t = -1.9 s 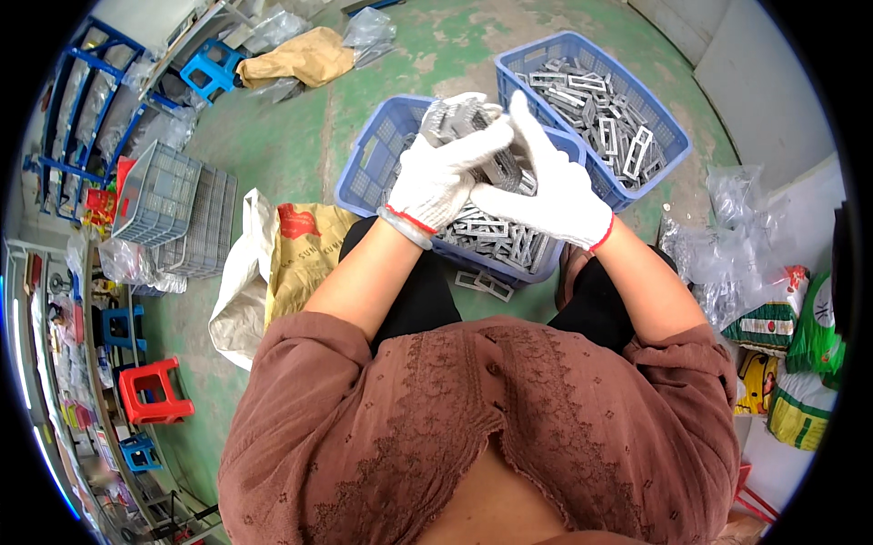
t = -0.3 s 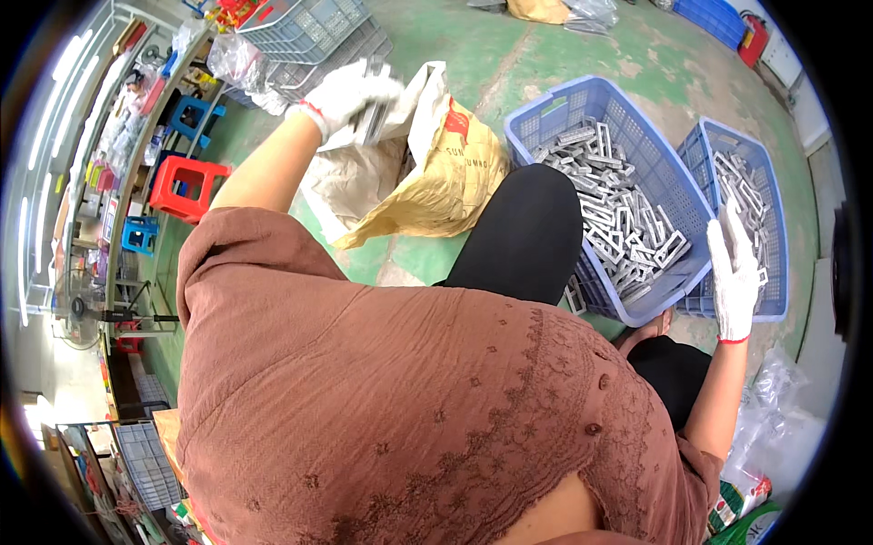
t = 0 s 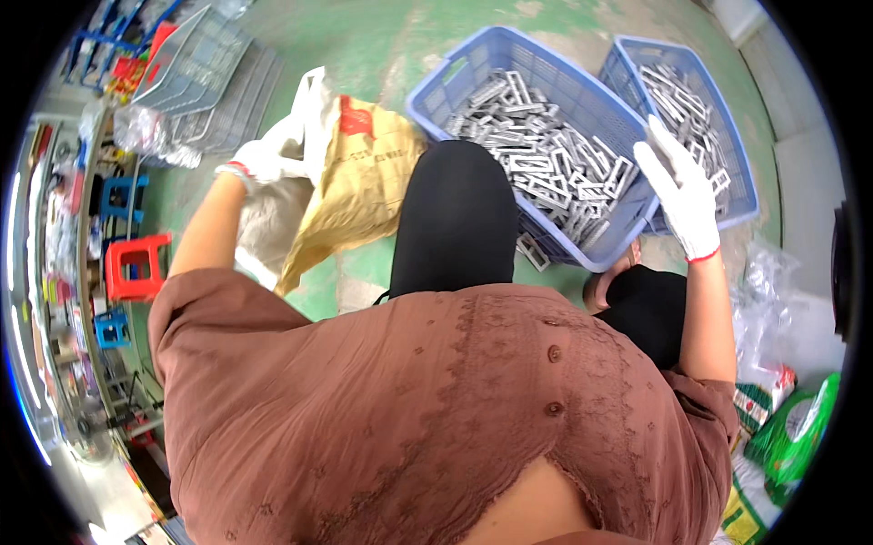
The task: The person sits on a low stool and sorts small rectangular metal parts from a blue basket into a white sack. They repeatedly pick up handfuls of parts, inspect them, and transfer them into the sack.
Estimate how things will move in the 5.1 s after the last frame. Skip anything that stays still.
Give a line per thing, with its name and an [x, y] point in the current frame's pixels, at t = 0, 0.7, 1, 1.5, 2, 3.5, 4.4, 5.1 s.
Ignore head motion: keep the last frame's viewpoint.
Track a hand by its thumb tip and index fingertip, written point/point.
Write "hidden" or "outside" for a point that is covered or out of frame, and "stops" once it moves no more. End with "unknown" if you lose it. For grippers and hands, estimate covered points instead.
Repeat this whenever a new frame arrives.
grey rectangular metal frame: hidden hidden hidden hidden hidden [648, 113] [641, 120] [633, 153]
left hand: [312, 169]/[314, 131] [509, 95]/[480, 83] [520, 90]/[493, 80] [523, 88]/[507, 90] [520, 81]/[497, 78] [626, 65]/[636, 88] [607, 74]/[631, 87] [618, 137]/[637, 118]
right hand: [641, 158]/[649, 127] [649, 180]/[655, 142] [657, 196]/[662, 155] [653, 196]/[656, 158] [637, 185]/[640, 155] [671, 149]/[677, 116] [662, 148]/[678, 102] [643, 184]/[642, 142]

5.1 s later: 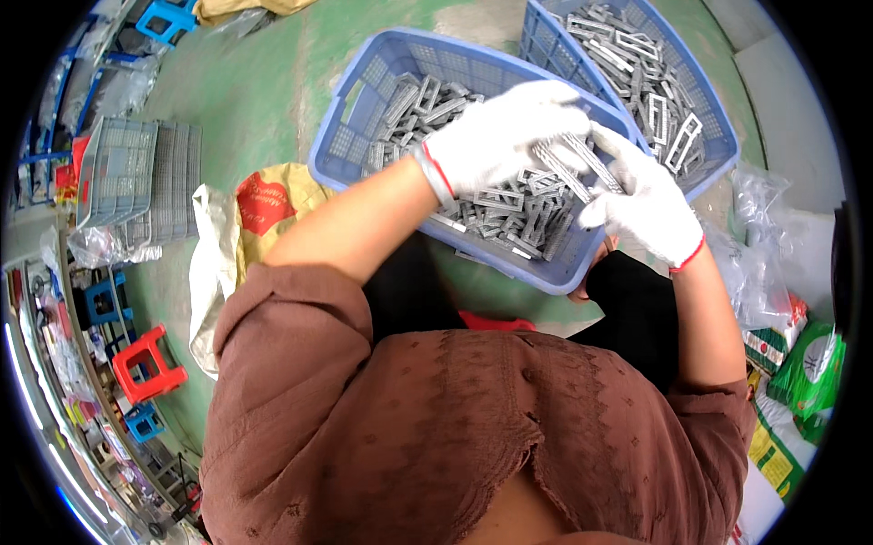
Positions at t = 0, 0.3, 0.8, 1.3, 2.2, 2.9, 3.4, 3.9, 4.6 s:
grey rectangular metal frame: [578, 163] [592, 162] [585, 157] [601, 148] [558, 124] [406, 100] [338, 100] [301, 139] [326, 148]
grey rectangular metal frame: hidden hidden hidden [523, 91] [557, 107] [408, 92] [341, 96] [306, 137] [324, 154]
left hand: [553, 150]/[575, 115] [388, 127]/[391, 119] [432, 107]/[413, 109] [489, 102]/[496, 78] [529, 101]/[546, 54] [370, 22]/[418, 28] [309, 67]/[342, 52] [296, 93]/[298, 99] [287, 111]/[311, 102]
right hand: [598, 203]/[588, 136] [608, 188]/[596, 144] [605, 188]/[589, 147] [612, 173]/[611, 134] [594, 123]/[570, 133] [484, 54]/[470, 62] [448, 105]/[448, 107] [416, 97]/[411, 97] [414, 86]/[412, 76]

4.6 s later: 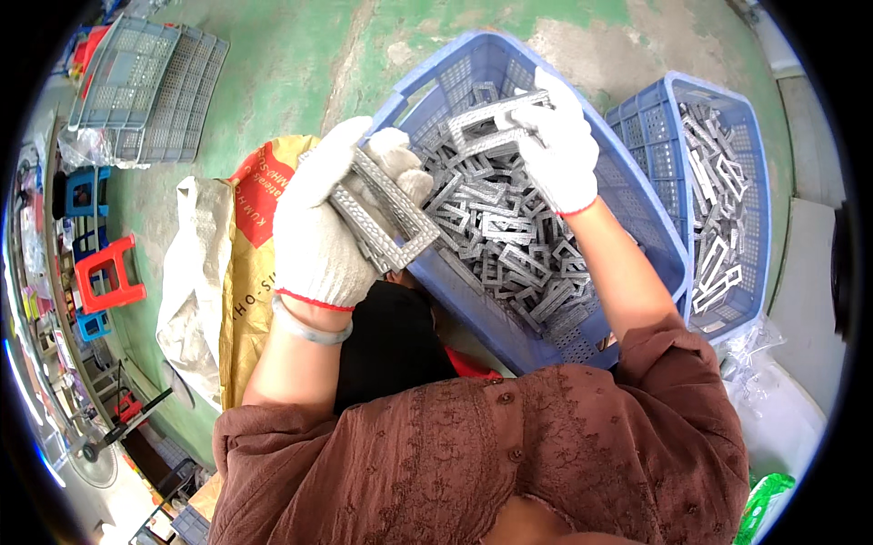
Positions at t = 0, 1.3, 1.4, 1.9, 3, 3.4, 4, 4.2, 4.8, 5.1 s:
grey rectangular metal frame: [379, 210] [432, 262] [255, 215] hidden hidden hidden hidden hidden hidden hidden
grey rectangular metal frame: [374, 218] [423, 273] [253, 227] hidden hidden hidden hidden hidden hidden hidden
grey rectangular metal frame: [499, 123] [756, 328] [731, 424] [601, 475] [599, 384] hidden hidden hidden hidden hidden
small clear plastic bag of metal parts: hidden hidden hidden [604, 424] [604, 424] [606, 429] [597, 401] [594, 390] [605, 411] [611, 411]
left hand: [340, 130]/[378, 119] [364, 185]/[403, 170] [184, 195]/[214, 128] [183, 244]/[194, 238] [175, 246]/[175, 232] [172, 242]/[174, 221] [168, 253]/[172, 240] [172, 253]/[179, 237] [179, 239]/[186, 220] [152, 216]/[154, 200]
right hand: [508, 127]/[511, 115] [756, 351]/[764, 342] [725, 434]/[723, 437] [597, 484]/[597, 482] [579, 393]/[578, 388] [582, 436]/[580, 432] [619, 407]/[607, 409] [610, 388]/[603, 390] [637, 413]/[630, 409] [654, 421]/[648, 423]

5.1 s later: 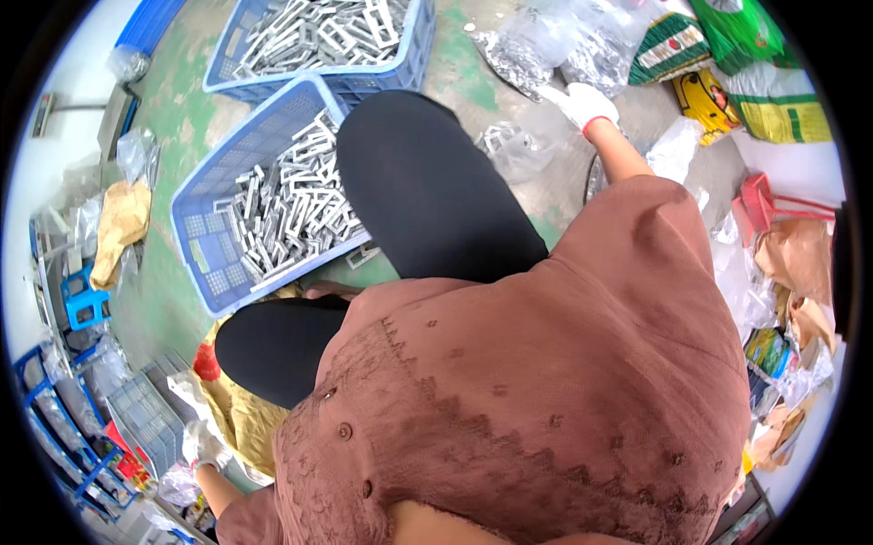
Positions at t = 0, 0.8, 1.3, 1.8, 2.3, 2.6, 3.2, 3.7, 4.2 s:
grey rectangular metal frame: hidden hidden hidden [248, 172] [250, 143] [256, 151] [257, 152] [227, 146] [201, 114]
grey rectangular metal frame: hidden hidden hidden hidden hidden hidden hidden [213, 177] [170, 164]
left hand: [205, 426]/[201, 421] [229, 232]/[226, 233] [253, 220]/[254, 220] [245, 191]/[242, 193] [237, 171]/[228, 172] [264, 195]/[245, 190] [260, 203]/[258, 206] [207, 198]/[227, 177] [160, 193]/[191, 164]
right hand: [543, 88]/[568, 96] [226, 136]/[232, 127] [272, 175]/[275, 167] [261, 160]/[285, 134] [258, 147]/[271, 145] [263, 146]/[266, 144] [265, 142]/[263, 138] [233, 118]/[239, 134] [209, 100]/[208, 99]

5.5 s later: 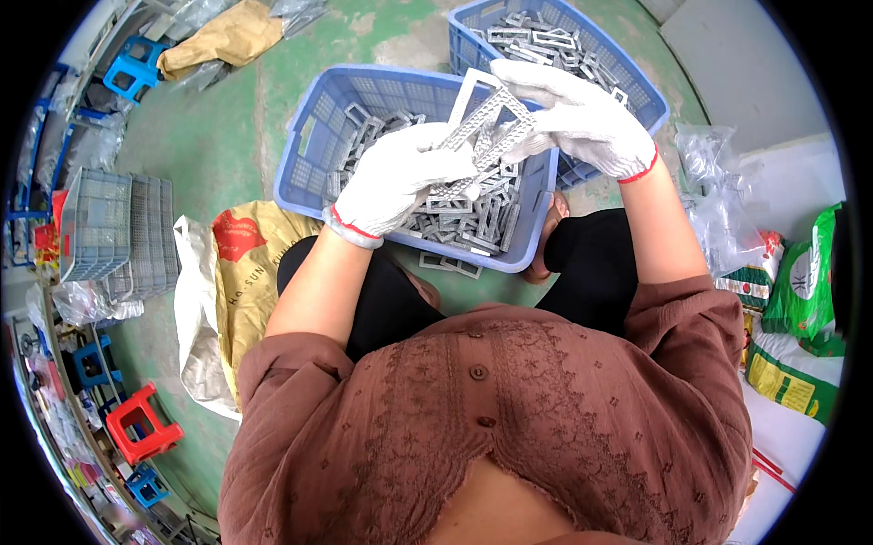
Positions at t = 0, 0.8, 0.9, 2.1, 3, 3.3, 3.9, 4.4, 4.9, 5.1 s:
grey rectangular metal frame: [502, 136] [478, 129] [474, 108] [187, 372] hidden hidden hidden hidden hidden hidden
grey rectangular metal frame: [471, 116] [454, 102] [446, 76] [181, 361] hidden hidden hidden hidden hidden hidden
grey rectangular metal frame: hidden hidden hidden hidden hidden hidden [341, 154] [328, 145] [285, 163] [290, 167]
left hand: [467, 164]/[478, 149] [429, 149]/[428, 129] [424, 146]/[422, 124] [183, 381]/[186, 379] [243, 144]/[249, 139] [269, 125]/[277, 124] [288, 156]/[313, 151] [277, 148]/[292, 131] [239, 158]/[253, 143] [238, 168]/[261, 145]
right hand: [543, 118]/[498, 76] [524, 103]/[502, 56] [522, 97]/[501, 51] [443, 174]/[440, 169] [336, 208]/[360, 206] [340, 209]/[358, 202] [368, 146]/[362, 142] [358, 154]/[332, 120] [363, 169]/[353, 136] [396, 193]/[372, 186]

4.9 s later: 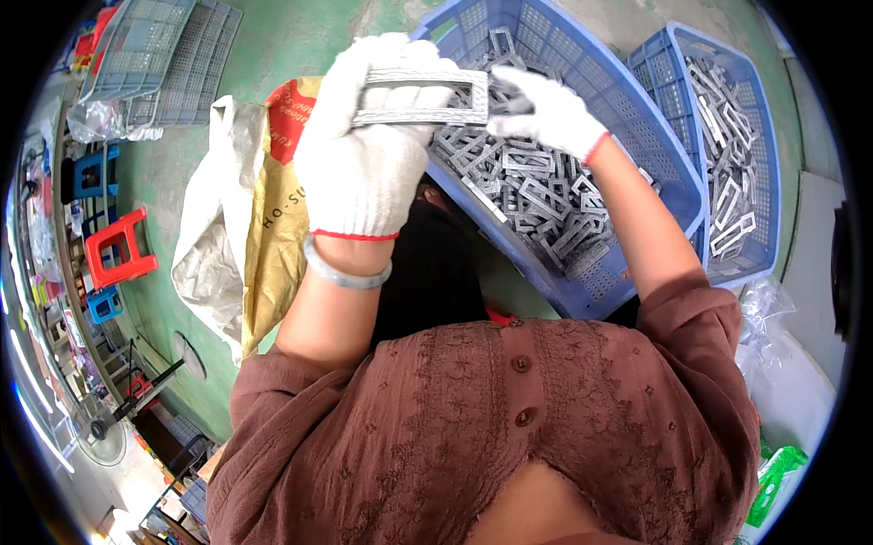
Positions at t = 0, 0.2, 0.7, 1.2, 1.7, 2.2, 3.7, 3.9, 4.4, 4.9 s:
grey rectangular metal frame: [420, 98] [422, 103] [412, 149] [446, 188] [439, 186] [442, 191] [388, 144] [387, 151] [389, 159] [506, 206]
grey rectangular metal frame: hidden hidden [491, 124] [524, 108] [528, 124] [512, 131] [394, 126] [393, 134] [397, 142] [523, 205]
grey rectangular metal frame: hidden hidden hidden hidden hidden hidden hidden hidden [487, 152] [633, 198]
left hand: [349, 56]/[382, 39] [340, 66]/[391, 46] [373, 67]/[390, 76] [457, 96]/[484, 78] [442, 120]/[465, 61] [419, 128]/[468, 50] [327, 67]/[358, 81] [327, 73]/[358, 77] [339, 82]/[363, 75] [537, 128]/[557, 109]
right hand: [494, 128]/[497, 76] [500, 153]/[478, 130] [506, 139]/[507, 111] [541, 142]/[576, 33] [560, 175]/[544, 124] [613, 155]/[561, 118] [463, 170]/[475, 163] [468, 165]/[479, 157] [473, 138]/[498, 151] [676, 197]/[665, 200]

